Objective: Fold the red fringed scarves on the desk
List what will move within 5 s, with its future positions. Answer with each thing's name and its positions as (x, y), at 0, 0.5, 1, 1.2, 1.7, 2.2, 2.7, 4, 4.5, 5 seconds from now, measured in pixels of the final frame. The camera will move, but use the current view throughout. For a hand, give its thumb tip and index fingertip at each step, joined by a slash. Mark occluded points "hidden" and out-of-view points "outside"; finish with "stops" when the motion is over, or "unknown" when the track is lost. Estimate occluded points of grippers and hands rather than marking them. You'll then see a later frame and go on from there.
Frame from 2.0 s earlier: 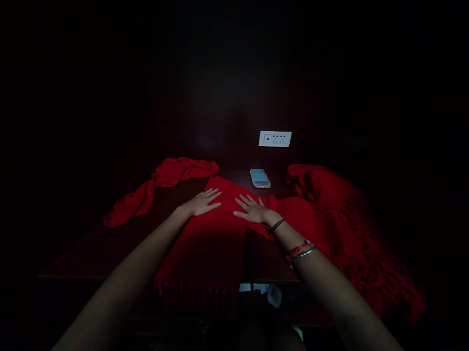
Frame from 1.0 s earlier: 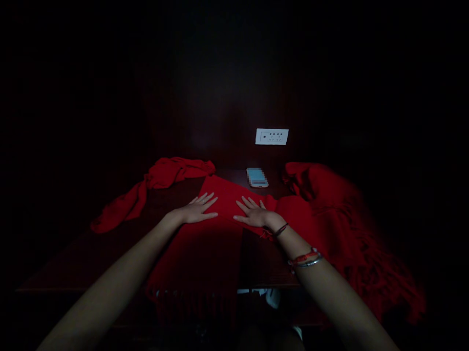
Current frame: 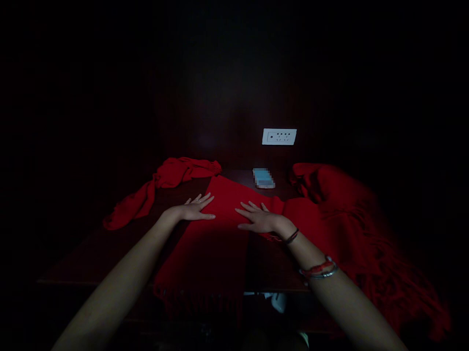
left hand: (215, 218)/(215, 198) (211, 205)/(214, 197) (210, 206)/(214, 197) (209, 205)/(214, 196) (215, 204)/(216, 194) (222, 202)/(221, 191) stops
right hand: (236, 227)/(234, 209) (235, 243)/(224, 224) (223, 236)/(219, 219) (250, 251)/(244, 229) (223, 212)/(230, 198) (233, 212)/(243, 200) unknown

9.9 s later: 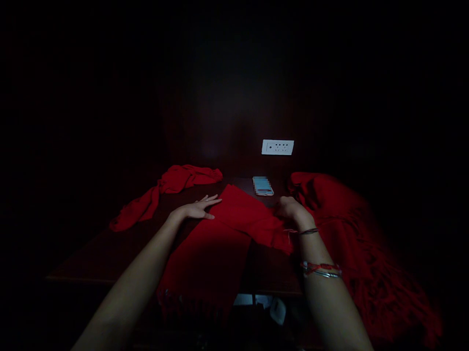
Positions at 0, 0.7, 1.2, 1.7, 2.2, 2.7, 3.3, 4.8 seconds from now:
left hand: (215, 218)/(221, 200) (211, 213)/(227, 205) (228, 201)/(229, 202) (233, 196)/(229, 190) (233, 209)/(232, 198) (232, 210)/(228, 199) (230, 208)/(227, 197) (230, 210)/(224, 200)

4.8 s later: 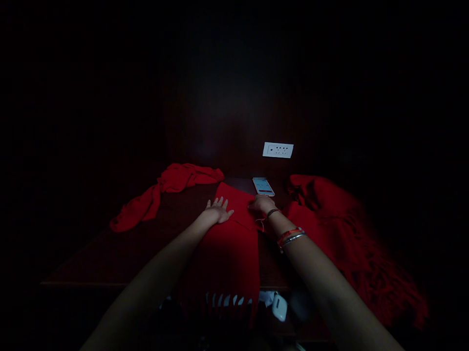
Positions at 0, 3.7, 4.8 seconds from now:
red fringed scarf: (229, 241) (251, 236) hidden
left hand: (234, 210)/(227, 200) (167, 181)/(162, 175) (245, 214)/(238, 203)
right hand: (249, 209)/(255, 204) (284, 188)/(284, 183) unknown

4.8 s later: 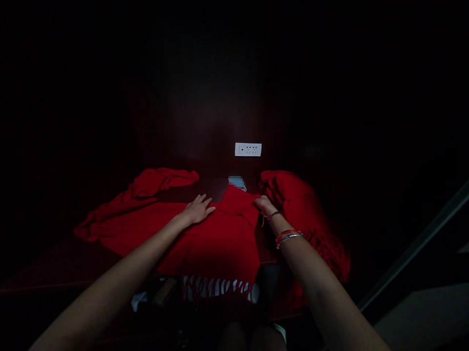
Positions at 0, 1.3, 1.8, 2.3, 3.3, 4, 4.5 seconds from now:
left hand: (214, 209)/(209, 200) (223, 208)/(205, 200) (221, 211)/(204, 202) (221, 211)/(204, 203) (219, 205)/(212, 193) (224, 209)/(223, 200) (222, 209)/(217, 199)

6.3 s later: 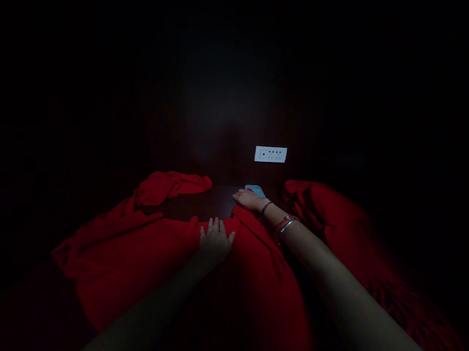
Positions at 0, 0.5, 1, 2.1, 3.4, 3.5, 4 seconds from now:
left hand: (232, 233)/(221, 221) (230, 232)/(215, 219) (232, 229)/(230, 219) (247, 224)/(232, 215) unknown
right hand: (237, 201)/(234, 201) (238, 217)/(237, 204) (245, 234)/(244, 222) (244, 204)/(239, 200) (253, 200)/(248, 195) (256, 196)/(252, 190) (271, 221)/(269, 211)

